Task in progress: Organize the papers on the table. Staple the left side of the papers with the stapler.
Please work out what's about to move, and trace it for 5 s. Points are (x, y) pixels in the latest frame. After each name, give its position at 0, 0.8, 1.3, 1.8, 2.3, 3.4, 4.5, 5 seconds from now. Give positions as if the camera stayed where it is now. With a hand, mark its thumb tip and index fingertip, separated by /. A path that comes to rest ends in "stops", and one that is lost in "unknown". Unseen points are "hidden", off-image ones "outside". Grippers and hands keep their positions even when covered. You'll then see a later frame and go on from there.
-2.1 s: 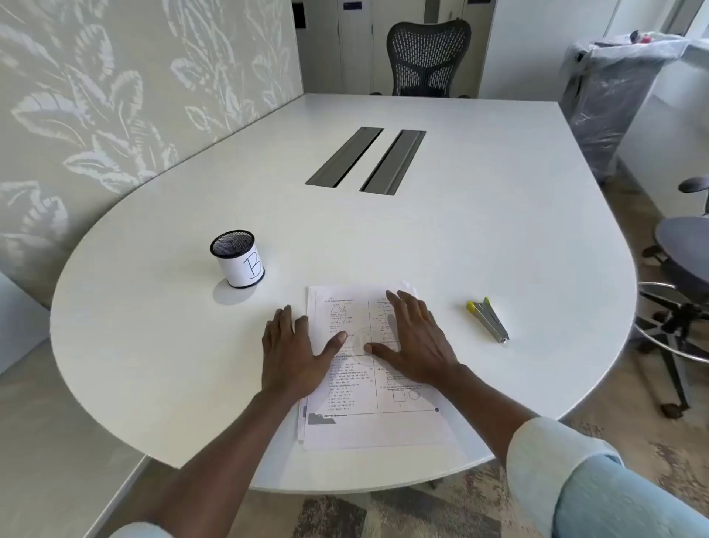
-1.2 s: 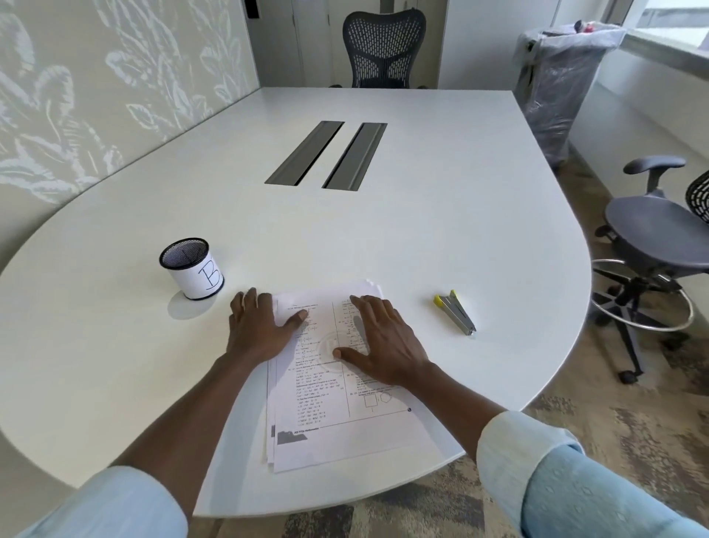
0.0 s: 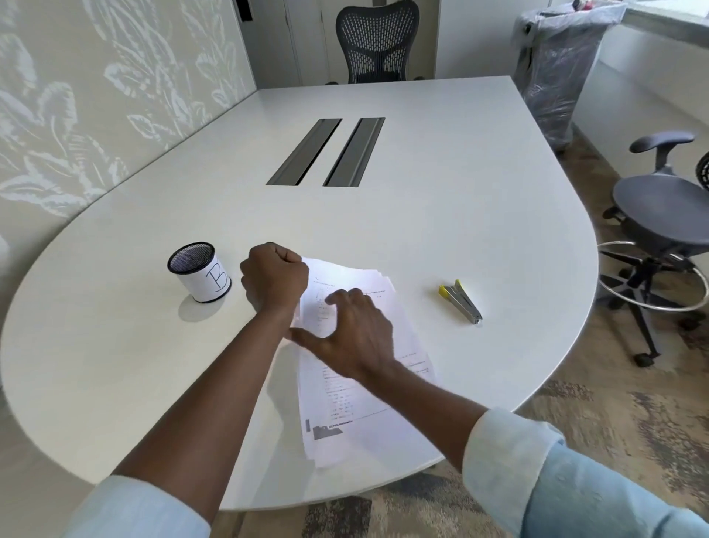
stack of printed papers: (360, 366) (329, 292) (341, 294) (357, 341) (362, 369) (365, 384) (362, 385) (360, 389)
small grey and yellow stapler: (461, 302) (461, 302) (461, 302) (461, 302) (461, 302) (451, 294) (367, 292) (351, 299)
left hand: (296, 273)/(301, 266) (276, 236)/(267, 252) (282, 261)/(281, 265) (298, 340)/(289, 341) (304, 297)/(297, 297) (317, 323)/(318, 316) (324, 319)/(311, 326) (325, 319)/(313, 326)
right hand: (291, 330)/(332, 304) (332, 291)/(336, 280) (371, 249)/(362, 236) (373, 308)/(375, 299) (371, 326)/(383, 319) (442, 295)/(456, 278) (374, 292)/(372, 290) (348, 299)/(345, 291)

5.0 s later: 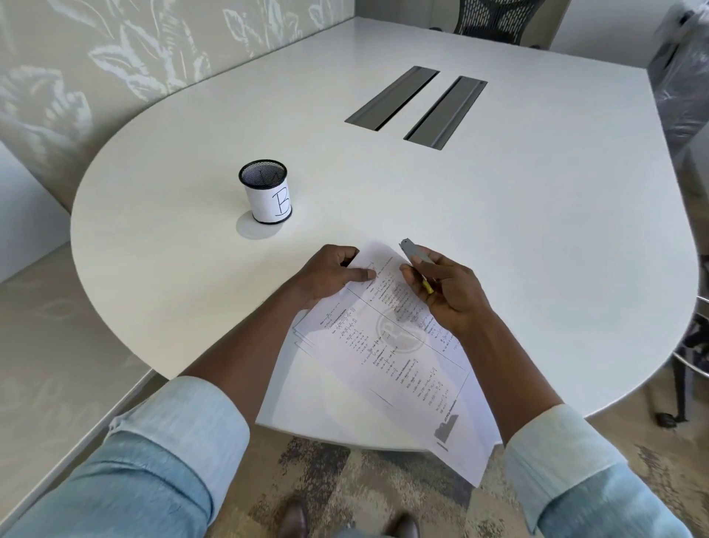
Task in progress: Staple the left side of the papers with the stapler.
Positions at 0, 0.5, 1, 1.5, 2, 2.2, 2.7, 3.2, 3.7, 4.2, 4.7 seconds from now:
small grey and yellow stapler: (419, 264) (400, 264) (398, 275) stops
left hand: (381, 277)/(362, 279) (374, 277)/(367, 275) (370, 279)/(367, 278) (374, 282)/(339, 286) (375, 282)/(343, 289) (375, 282)/(341, 285) (372, 281)/(351, 282) (374, 284)/(337, 280) (374, 284)/(337, 280) (377, 282)/(346, 287) (371, 278)/(349, 281)
right hand: (411, 263)/(410, 255) (388, 272)/(394, 261) (390, 283)/(388, 271) stops

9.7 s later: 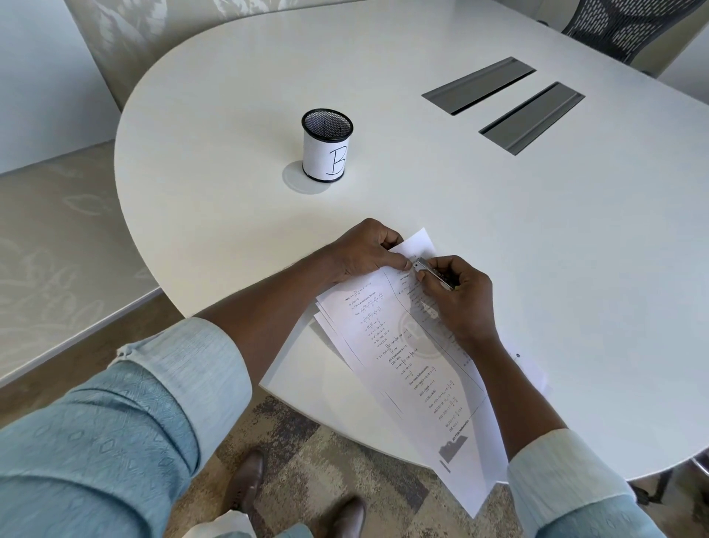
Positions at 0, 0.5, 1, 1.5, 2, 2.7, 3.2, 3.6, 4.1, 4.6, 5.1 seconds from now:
left hand: (406, 272)/(379, 266) (411, 269)/(391, 268) (408, 269)/(382, 267) (406, 273)/(376, 267) (403, 273)/(374, 266) (405, 272)/(374, 264) (412, 264)/(388, 267) (406, 260)/(374, 262) stops

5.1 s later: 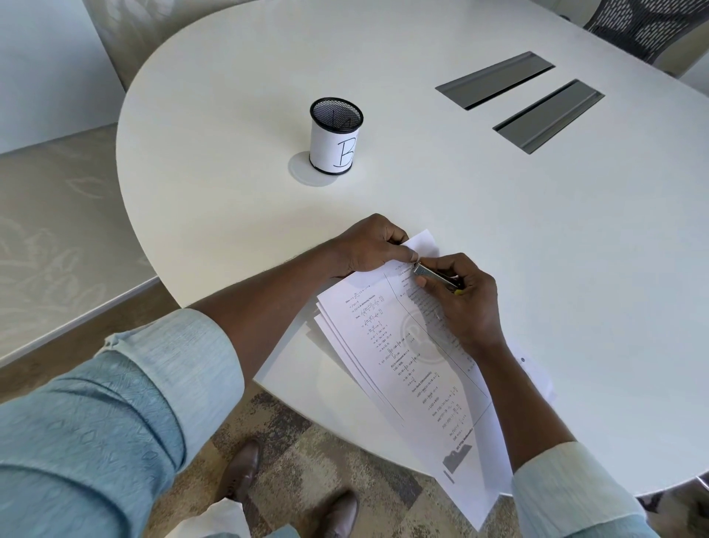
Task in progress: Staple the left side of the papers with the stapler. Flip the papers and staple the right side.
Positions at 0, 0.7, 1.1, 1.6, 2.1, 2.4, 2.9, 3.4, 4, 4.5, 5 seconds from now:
stack of printed papers: (428, 364) (427, 362) (427, 362) (428, 363) (427, 364) (426, 362) (426, 361) (428, 360) (513, 282) (507, 273) (455, 293)
small grey and yellow stapler: (439, 277) (443, 275) (441, 275) (441, 276) (439, 279) (437, 281) (462, 268) (484, 270) (577, 202) (452, 291) (419, 343)
left hand: (413, 258)/(385, 264) (416, 256)/(388, 262) (415, 256)/(390, 263) (414, 258)/(386, 263) (412, 260)/(383, 264) (407, 261)/(386, 262) (409, 258)/(376, 259) (416, 256)/(394, 263) (416, 237)/(398, 245) (393, 189)/(418, 237) (376, 304)/(382, 297)
right hand: (421, 279)/(424, 267) (424, 278)/(435, 270) (423, 279)/(432, 272) (421, 277)/(428, 272) (417, 284)/(425, 273) (419, 283)/(423, 271) (445, 268)/(459, 251) (468, 258)/(473, 253) (543, 220)/(568, 194) (501, 293)/(471, 288) (431, 351)/(428, 340)

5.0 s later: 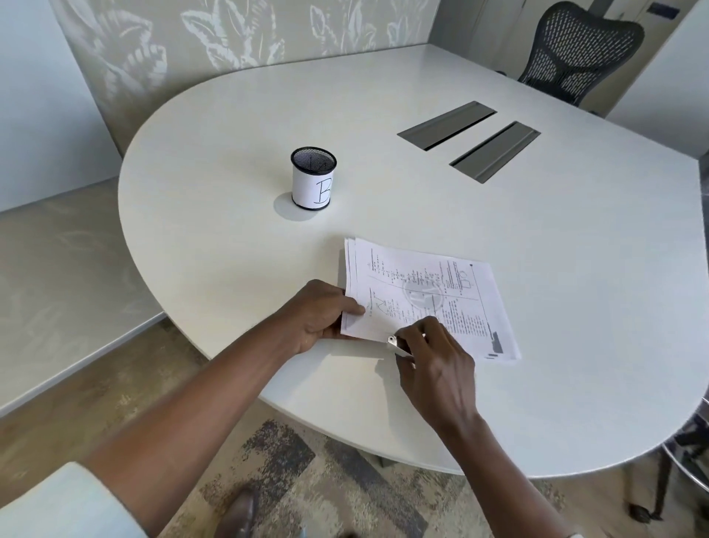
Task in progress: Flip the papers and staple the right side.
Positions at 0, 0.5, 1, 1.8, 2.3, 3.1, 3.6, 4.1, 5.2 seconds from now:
small grey and yellow stapler: (401, 347) (405, 318) (402, 325) (397, 325) stops
left hand: (360, 316)/(364, 310) (367, 319)/(369, 315) (360, 310)/(363, 318) (356, 314)/(351, 332) (361, 311)/(352, 322) (362, 313)/(354, 326) (360, 313)/(358, 324) stops
right hand: (412, 355)/(408, 344) (392, 322)/(399, 315) (386, 327)/(389, 320) (381, 327)/(384, 320) stops

